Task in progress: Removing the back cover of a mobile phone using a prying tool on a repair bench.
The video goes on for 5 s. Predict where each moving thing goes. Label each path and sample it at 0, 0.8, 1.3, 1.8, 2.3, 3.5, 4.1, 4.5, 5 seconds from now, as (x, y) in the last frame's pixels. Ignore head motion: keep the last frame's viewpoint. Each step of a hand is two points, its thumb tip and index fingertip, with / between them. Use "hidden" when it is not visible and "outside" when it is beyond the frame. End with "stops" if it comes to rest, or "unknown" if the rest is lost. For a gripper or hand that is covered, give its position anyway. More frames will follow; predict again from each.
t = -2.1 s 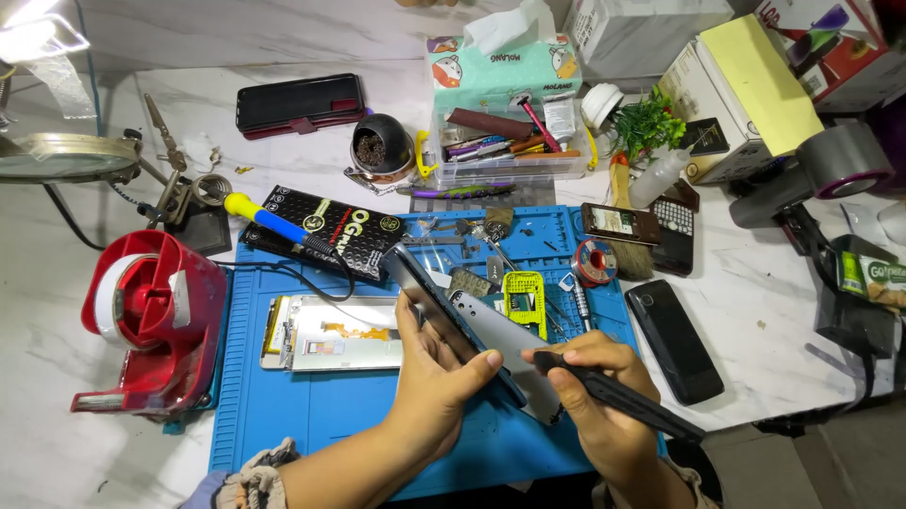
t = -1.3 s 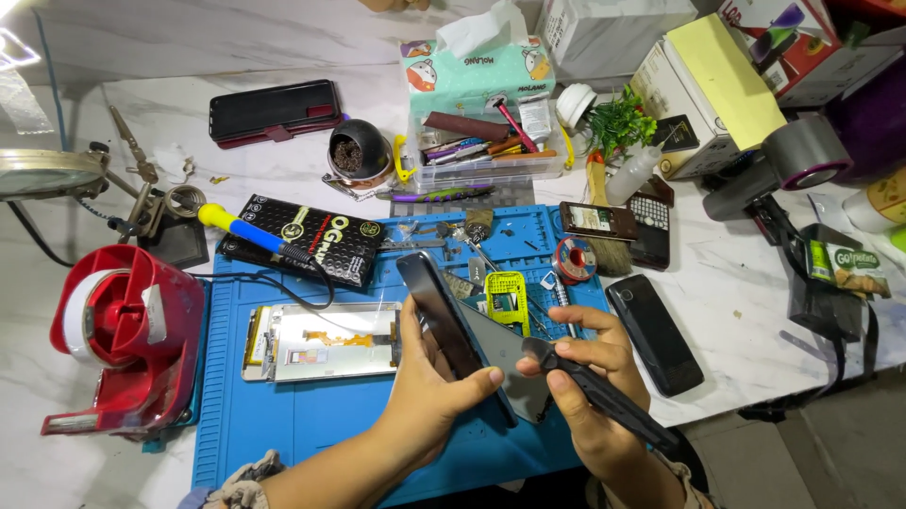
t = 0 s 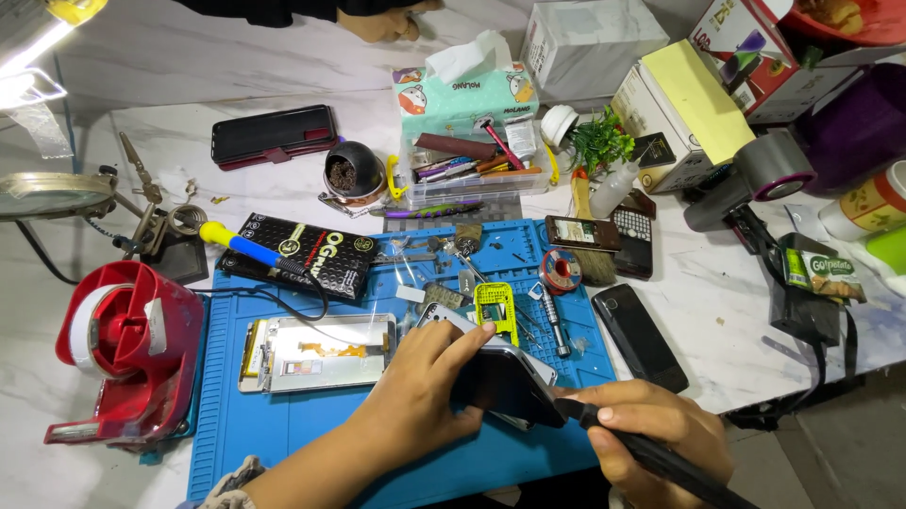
blue-edged smartphone with black screen: (493, 375) (496, 385) (497, 384) (494, 388) (498, 390) (497, 393) (470, 339) (436, 325) (409, 316)
black-handled prying tool: (648, 454) (631, 440) (609, 439) (641, 425) (642, 432) (635, 408) (629, 377) (579, 396) (541, 433)
left hand: (472, 396)/(489, 330) (469, 379)/(507, 346) (473, 362)/(511, 346) (500, 387)/(519, 357) (484, 369)/(520, 359) (479, 362)/(529, 362) (488, 399)/(447, 281) (471, 368)/(421, 282) (443, 338)/(405, 296)
right hand: (599, 421)/(603, 418) (576, 413)/(589, 403) (574, 419)/(576, 406) (587, 404)/(591, 394) (589, 407)/(592, 397) (579, 402)/(578, 387) (594, 356)/(595, 344) (540, 385)/(541, 366) (506, 414)/(526, 409)

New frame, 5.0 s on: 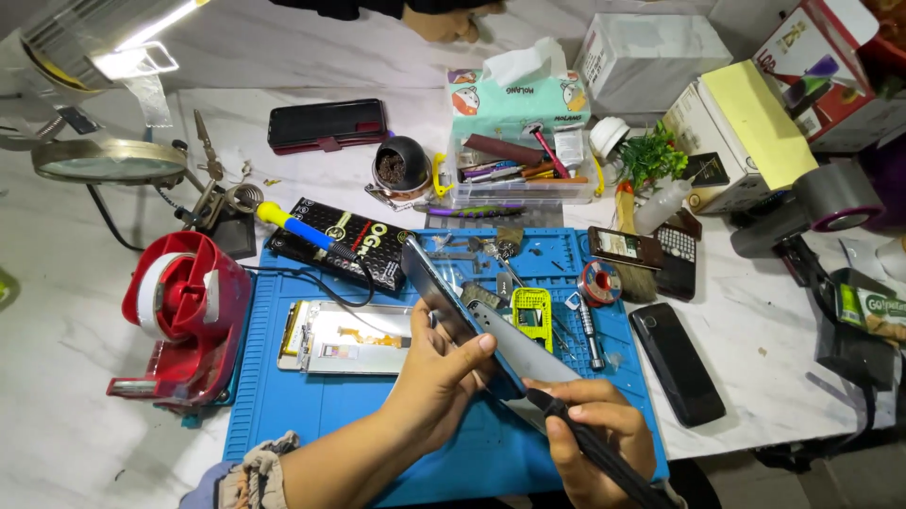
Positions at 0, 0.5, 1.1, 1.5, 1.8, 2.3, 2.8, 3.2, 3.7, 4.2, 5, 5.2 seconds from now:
blue-edged smartphone with black screen: (456, 314) (452, 326) (443, 326) (445, 329) (449, 333) (445, 330) (443, 327) (438, 327) (440, 327) (445, 326) (436, 326) (434, 325)
black-handled prying tool: (589, 444) (573, 448) (579, 437) (547, 458) (545, 460) (550, 450) (553, 445) (542, 442) (593, 428) (562, 449) (546, 450) (541, 446)
left hand: (490, 339)/(451, 293) (488, 338)/(440, 311) (484, 346)/(434, 302) (480, 344)/(447, 313) (478, 344)/(458, 311) (479, 341)/(448, 312) (484, 347)/(445, 312) (478, 345)/(424, 305) (491, 353)/(436, 308) (487, 349)/(444, 314) stops
right hand: (554, 420)/(574, 418) (544, 419)/(544, 404) (542, 410)/(550, 404) (526, 443)/(537, 432) (531, 441)/(530, 433) (528, 436)/(535, 427) (530, 428)/(541, 421) (514, 435)/(511, 426) (545, 399)/(555, 389) (534, 425)/(560, 426) (521, 423)/(540, 422) (518, 420)/(535, 423)

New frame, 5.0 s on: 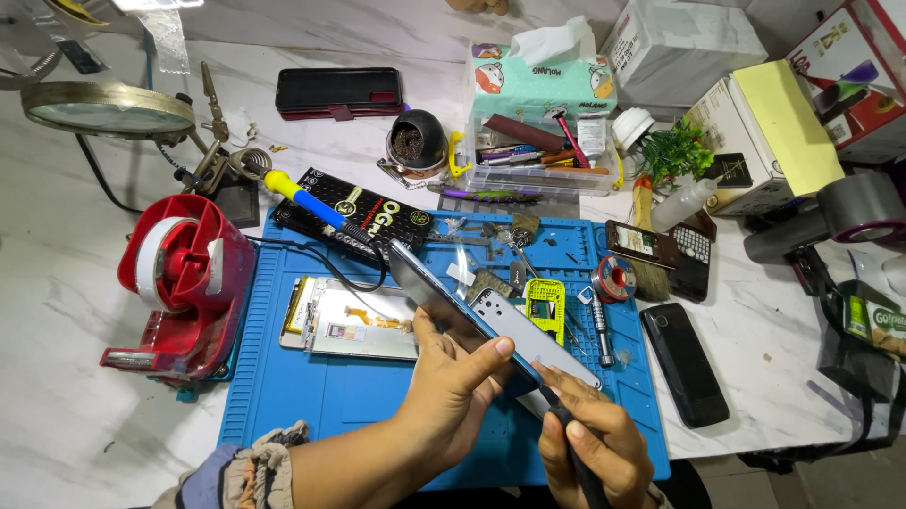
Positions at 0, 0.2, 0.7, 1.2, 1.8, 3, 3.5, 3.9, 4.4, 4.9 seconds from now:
blue-edged smartphone with black screen: (457, 317) (455, 315) (456, 313) (460, 312) (464, 318) (458, 317) (459, 314) (473, 315) (490, 415) (502, 458)
black-handled prying tool: (578, 457) (573, 452) (580, 447) (579, 447) (544, 431) (553, 447) (574, 440) (624, 456) outside outside
left hand: (508, 341)/(456, 305) (508, 341)/(457, 304) (507, 339)/(456, 305) (508, 338)/(462, 294) (503, 335)/(472, 308) (507, 337)/(455, 299) (508, 339)/(461, 307) (523, 359)/(470, 292) (513, 437)/(496, 377) (479, 467)/(518, 435)
right hand: (550, 425)/(574, 427) (547, 422)/(568, 427) (553, 414)/(578, 418) (550, 423)/(577, 422) (526, 412)/(535, 424) (533, 411)/(544, 418) (545, 418)/(569, 419) (624, 484)/(617, 431) outside/(566, 468) (543, 497)/(553, 477)

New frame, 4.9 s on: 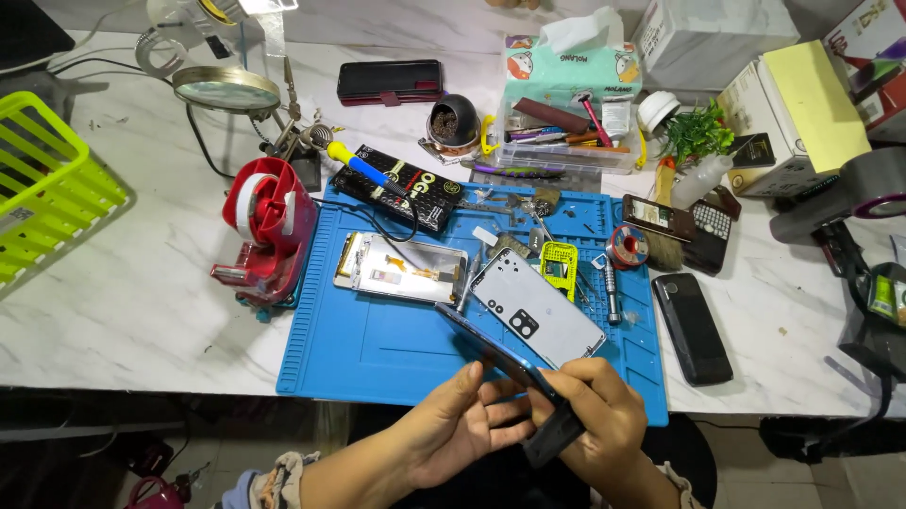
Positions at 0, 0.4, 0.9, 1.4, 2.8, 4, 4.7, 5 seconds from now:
blue-edged smartphone with black screen: (498, 358) (508, 350) (515, 363) (500, 368) (501, 358) (502, 343) (475, 312) (482, 254)
black-handled prying tool: (555, 433) (571, 422) (570, 429) (672, 405) (580, 423) (581, 398) (599, 396) (608, 333)
left hand: (480, 363)/(519, 357) (510, 400)/(479, 339) (517, 383)/(516, 323) (515, 395)/(525, 356) (513, 363)/(526, 350) (468, 384)/(408, 318) (502, 324)/(479, 289) (513, 269)/(484, 241)
right hand: (529, 388)/(538, 375) (539, 385)/(556, 380) (540, 388)/(560, 397) (700, 409)/(625, 367) (567, 434)/(573, 407) (547, 371)/(548, 359) (581, 394)/(555, 345) (568, 313)/(567, 300)

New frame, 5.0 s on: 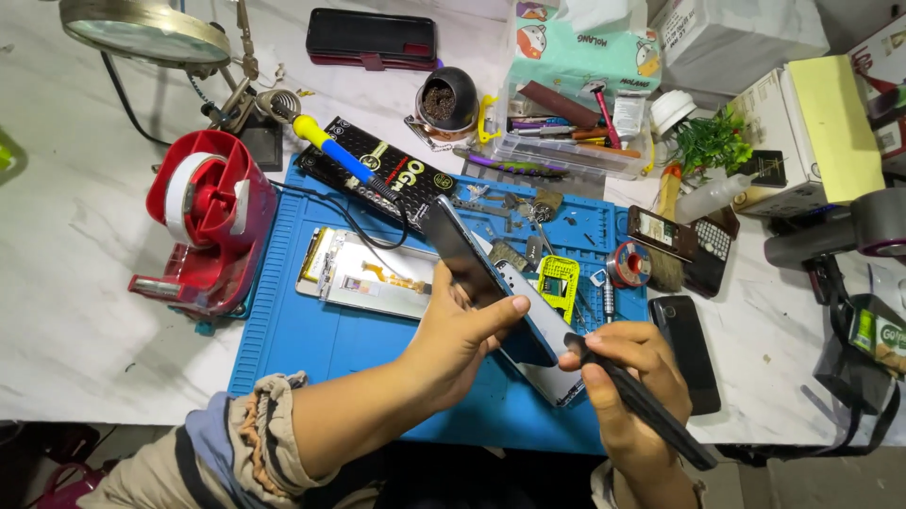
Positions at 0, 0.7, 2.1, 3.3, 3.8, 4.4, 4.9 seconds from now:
blue-edged smartphone with black screen: (484, 277) (460, 270) (451, 269) (453, 273) (449, 271) (467, 276) (464, 277)
black-handled prying tool: (637, 397) (583, 393) (592, 367) (555, 408) (575, 396) (573, 405) (555, 408)
left hand: (524, 303)/(486, 259) (501, 288)/(450, 242) (499, 291)/(447, 239) (488, 287)/(456, 252) (490, 289)/(451, 249) (504, 294)/(477, 263) (502, 297)/(467, 271)
right hand: (589, 366)/(589, 349) (542, 361)/(546, 351) (543, 348)/(548, 336) (531, 369)/(542, 369) (537, 357)/(551, 359) (546, 367)/(563, 370) (529, 371)/(541, 367)

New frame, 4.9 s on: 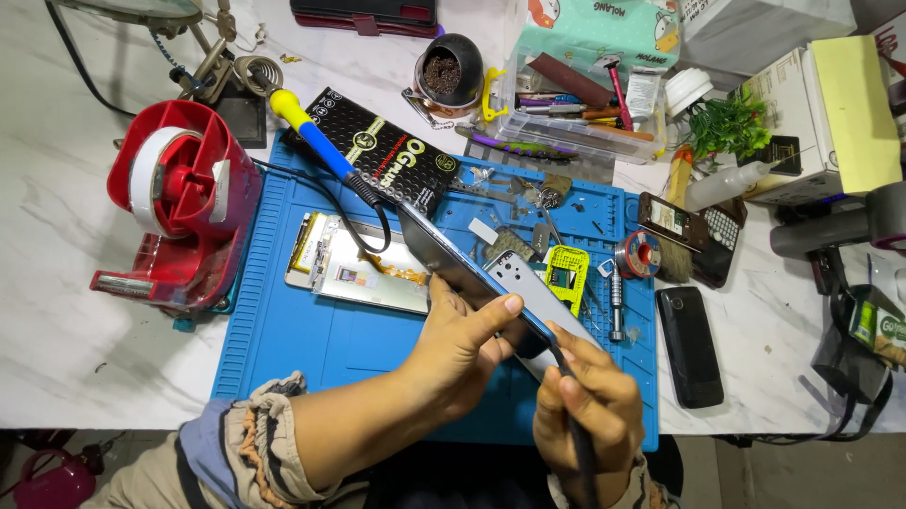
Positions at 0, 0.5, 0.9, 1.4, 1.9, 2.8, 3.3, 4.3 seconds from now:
black-handled prying tool: (579, 427) (571, 423) (566, 419) (651, 406) (605, 428) (585, 418) (592, 424) (572, 421)
right hand: (548, 384)/(564, 382) (543, 376)/(554, 377) (538, 371)/(547, 372) (617, 385)/(639, 356) (563, 390)/(586, 386) (554, 381)/(575, 385) (561, 384)/(587, 389) (555, 372)/(571, 382)

